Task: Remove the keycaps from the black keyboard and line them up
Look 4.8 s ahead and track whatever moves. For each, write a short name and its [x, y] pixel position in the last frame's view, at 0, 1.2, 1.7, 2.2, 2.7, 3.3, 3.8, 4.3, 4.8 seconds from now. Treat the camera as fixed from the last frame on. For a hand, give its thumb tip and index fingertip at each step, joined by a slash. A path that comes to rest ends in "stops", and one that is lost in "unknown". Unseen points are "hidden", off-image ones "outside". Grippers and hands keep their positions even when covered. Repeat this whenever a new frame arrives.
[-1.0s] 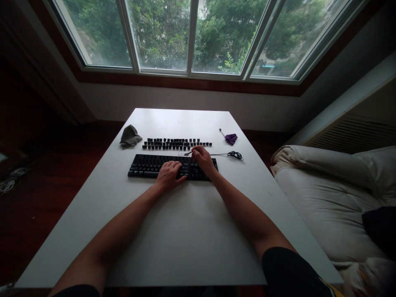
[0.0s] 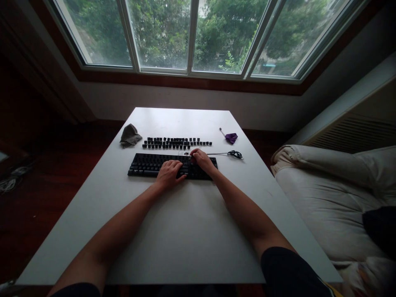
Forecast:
left hand: [185, 175]/[184, 166] [185, 176]/[185, 166] [185, 176]/[185, 166] [185, 176]/[185, 165] [185, 175]/[185, 166] [178, 163]/[180, 159] [178, 163]/[179, 160] [177, 163]/[179, 159] [177, 163]/[177, 156]
right hand: [194, 155]/[191, 155] [188, 160]/[185, 159] [188, 159]/[185, 158] [189, 159]/[186, 158] [198, 152]/[194, 154] [192, 156]/[187, 155] [191, 157]/[187, 157] [196, 152]/[193, 156] [185, 162]/[182, 158]

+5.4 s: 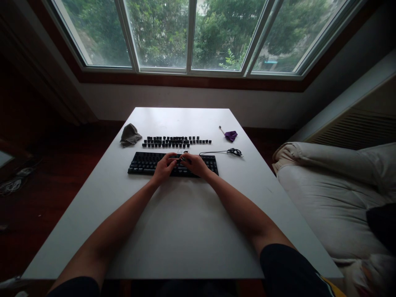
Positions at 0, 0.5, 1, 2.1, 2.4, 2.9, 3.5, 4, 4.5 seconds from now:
wire keycap puller: [182, 157] [197, 142] [196, 142] [198, 139] [198, 142] [197, 143] [202, 140] [197, 143] [192, 150]
black keycap: [179, 158] [195, 144] [193, 145] stops
left hand: [176, 161]/[176, 155] [181, 170]/[185, 168] [181, 170]/[184, 168] [185, 174]/[187, 166] stops
right hand: [182, 163]/[181, 159] [196, 147]/[196, 144] [194, 147]/[194, 143] [197, 138]/[194, 140] [195, 143]/[196, 141] [198, 142]/[196, 138] [197, 142]/[194, 143] [194, 144]/[192, 149] [190, 151]/[190, 151]

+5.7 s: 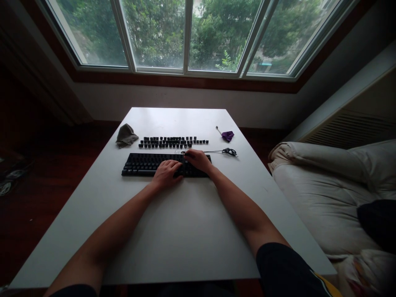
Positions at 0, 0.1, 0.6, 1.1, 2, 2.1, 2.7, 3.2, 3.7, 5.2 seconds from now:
wire keycap puller: [186, 154] [185, 154] [194, 148] [195, 147] [183, 154] [183, 154] [182, 156] [182, 156] [184, 153] [199, 140]
black keycap: hidden hidden hidden hidden hidden hidden hidden [179, 164] [182, 161] [195, 145]
left hand: [181, 176]/[183, 166] [181, 176]/[183, 166] [182, 176]/[182, 165] [181, 175]/[182, 165] [178, 167]/[178, 164] [178, 167]/[178, 164] [177, 168]/[178, 160] [177, 169]/[181, 165] [176, 166]/[178, 163] [175, 166]/[177, 160]
right hand: [185, 158]/[186, 157] [185, 158]/[186, 157] [190, 150]/[190, 151] [192, 147]/[193, 148] [180, 158]/[181, 158] [180, 157]/[182, 158] [180, 156]/[183, 158] [180, 157]/[183, 158] [183, 154]/[185, 156] [197, 145]/[198, 146]

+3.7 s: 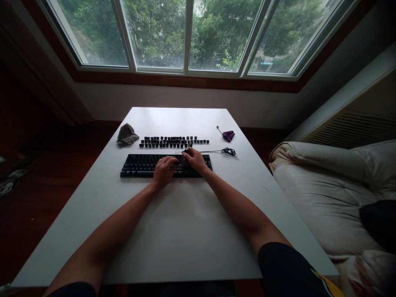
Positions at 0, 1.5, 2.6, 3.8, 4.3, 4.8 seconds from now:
wire keycap puller: [184, 153] [199, 139] [195, 138] [186, 152] stops
black keycap: [183, 161] [196, 145] stops
left hand: [176, 166]/[178, 162] [176, 165]/[177, 160] [182, 172]/[182, 165] [179, 174]/[177, 165] stops
right hand: [184, 154]/[186, 155] [197, 145]/[199, 146] [196, 140]/[194, 140] [185, 154]/[184, 152] [184, 157]/[183, 156] [188, 154]/[188, 153]

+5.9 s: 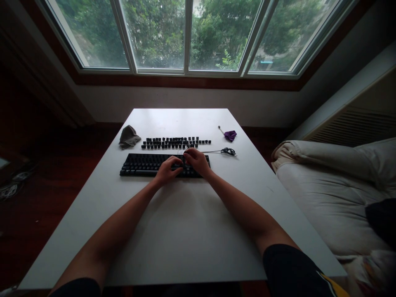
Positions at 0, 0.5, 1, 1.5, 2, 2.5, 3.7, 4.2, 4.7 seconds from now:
wire keycap puller: [186, 154] [186, 154] [187, 153] [186, 153] [189, 149] [184, 155] [202, 142] [206, 138] [196, 144]
black keycap: hidden hidden hidden [183, 164] [187, 165] [179, 164] [200, 146] stops
left hand: [182, 168]/[182, 164] [182, 170]/[184, 162] [182, 169]/[184, 165] [182, 167]/[182, 164] [178, 163]/[175, 158] [181, 166]/[178, 164] [181, 170]/[183, 167] stops
right hand: [185, 155]/[186, 155] [185, 154]/[187, 156] [186, 154]/[187, 157] [184, 158]/[187, 160] [187, 160]/[188, 156] [180, 162]/[182, 164] [201, 146]/[203, 147] [203, 139]/[204, 142] [193, 147]/[191, 147]

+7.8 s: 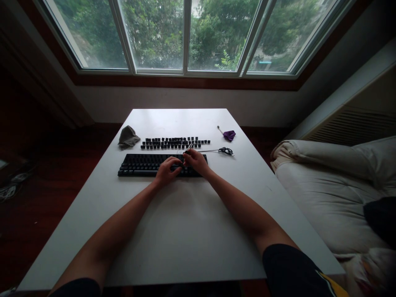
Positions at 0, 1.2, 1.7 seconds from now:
left hand: [180, 167]/[182, 165] [177, 165]/[180, 162] [176, 164]/[177, 158]

